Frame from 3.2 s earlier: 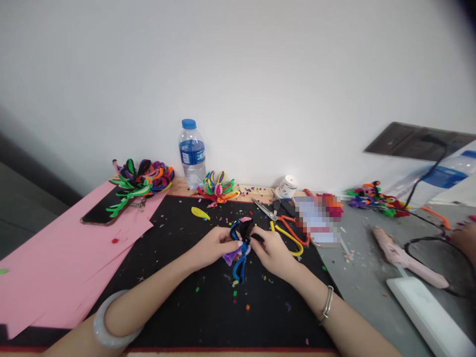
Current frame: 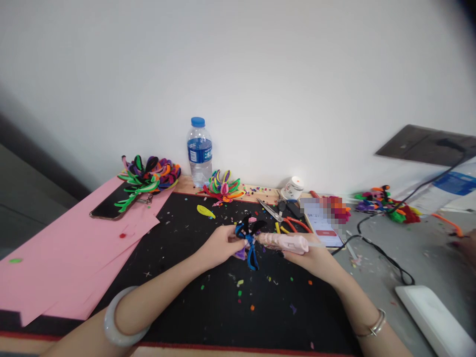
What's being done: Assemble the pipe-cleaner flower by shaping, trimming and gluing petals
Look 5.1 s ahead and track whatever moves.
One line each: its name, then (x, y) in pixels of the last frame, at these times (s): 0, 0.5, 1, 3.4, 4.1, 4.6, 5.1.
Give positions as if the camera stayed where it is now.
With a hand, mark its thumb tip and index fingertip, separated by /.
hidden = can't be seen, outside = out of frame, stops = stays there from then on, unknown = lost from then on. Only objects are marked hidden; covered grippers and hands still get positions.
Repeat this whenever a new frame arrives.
blue, black and purple pipe-cleaner flower: (249, 238) (250, 238) (248, 236) (248, 236) (246, 261) (248, 238) (245, 235)
pink hot glue gun: (286, 242) (284, 246) (304, 234) hidden (392, 242) (392, 242) hidden
yellow pipe-cleaner petal: (205, 211) (205, 211) (205, 211) (205, 211) (238, 204) (272, 196) (274, 221)
left hand: (252, 242)/(249, 243) (251, 244)/(249, 243) (251, 242)/(249, 240) (251, 244)/(250, 242) (246, 244)/(251, 228) (251, 246)/(250, 243) (251, 241)/(250, 238)
right hand: (284, 252)/(285, 252) (283, 252)/(290, 255) (299, 243)/(291, 236) (345, 206)/(338, 195) (198, 211)/(193, 213) (270, 199)/(265, 191) (270, 221)/(270, 220)

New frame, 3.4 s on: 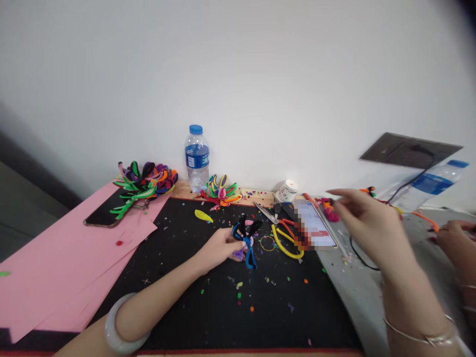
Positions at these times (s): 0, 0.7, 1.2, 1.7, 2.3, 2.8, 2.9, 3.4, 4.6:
blue, black and purple pipe-cleaner flower: (246, 238) (245, 262) (246, 241) (243, 237) (243, 235) (242, 236) (242, 236) (242, 237) (238, 231)
yellow pipe-cleaner petal: (202, 216) (236, 207) (268, 199) (270, 223) (272, 224) (271, 225) (271, 225) (271, 224) (278, 229)
left hand: (249, 246)/(248, 244) (244, 246)/(249, 230) (249, 248)/(248, 246) (249, 243)/(247, 240) (250, 243)/(245, 239) (249, 242)/(245, 240) (249, 243)/(245, 240) (249, 243)/(245, 239) (246, 235)/(248, 233)
right hand: (334, 206)/(328, 196) (196, 216)/(192, 218) (267, 202)/(262, 195) (266, 223)/(266, 222) (266, 224)/(267, 223) (266, 225)/(263, 222) (266, 225)/(263, 223) (266, 225)/(263, 220) (265, 231)/(271, 229)

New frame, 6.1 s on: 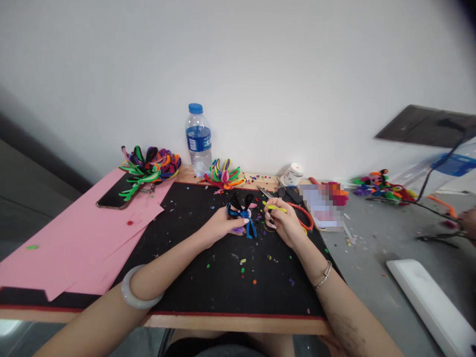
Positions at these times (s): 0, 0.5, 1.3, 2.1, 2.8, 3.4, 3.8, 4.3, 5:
right hand: (269, 214)/(270, 206) (267, 209)/(261, 206) (263, 211)/(263, 209) (264, 210)/(263, 208) (264, 210)/(263, 208) (264, 210)/(264, 208) (265, 209)/(265, 207) (266, 208)/(269, 208) (270, 206)/(270, 209)

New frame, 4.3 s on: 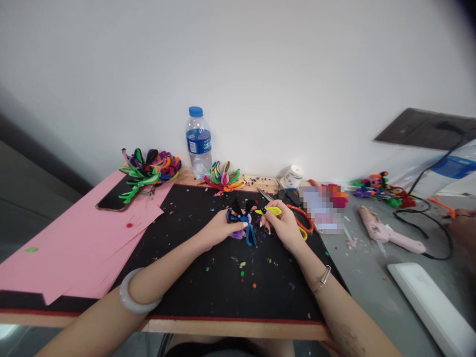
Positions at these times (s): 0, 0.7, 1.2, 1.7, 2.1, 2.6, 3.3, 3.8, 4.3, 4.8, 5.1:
yellow pipe-cleaner petal: (272, 211) (274, 211) (272, 217) (266, 227) (264, 228) (265, 228) (266, 228) (266, 227) (266, 228) (269, 224) (269, 225)
left hand: (250, 225)/(248, 220) (249, 224)/(248, 223) (245, 216)/(243, 212) (248, 218)/(246, 212) (248, 220)/(247, 215) (248, 222)/(249, 218) (248, 223)/(249, 223) (248, 225)/(249, 222) (248, 226)/(250, 223) (249, 226)/(250, 217) (250, 230)/(253, 223)
right hand: (266, 211)/(269, 210) (269, 208)/(270, 212) (262, 217)/(264, 221) (256, 226)/(255, 232) (256, 228)/(255, 233) (258, 229)/(257, 233) (257, 230)/(256, 235) (257, 231)/(256, 236) (258, 232)/(256, 236) (257, 225)/(260, 231) (258, 222)/(253, 220)

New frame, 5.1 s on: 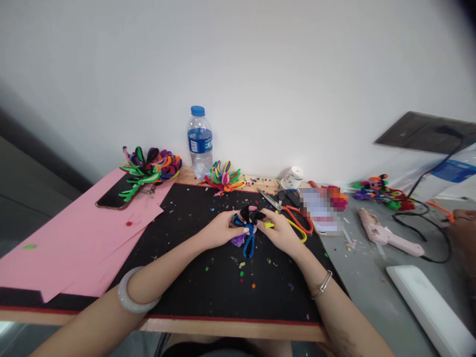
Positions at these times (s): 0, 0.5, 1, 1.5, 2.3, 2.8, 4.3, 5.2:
right hand: (258, 222)/(253, 220) (259, 227)/(250, 223) (259, 222)/(256, 223) (258, 223)/(255, 225) (258, 223)/(256, 224) (276, 207)/(266, 212) (260, 219)/(261, 222) (259, 220)/(262, 224)

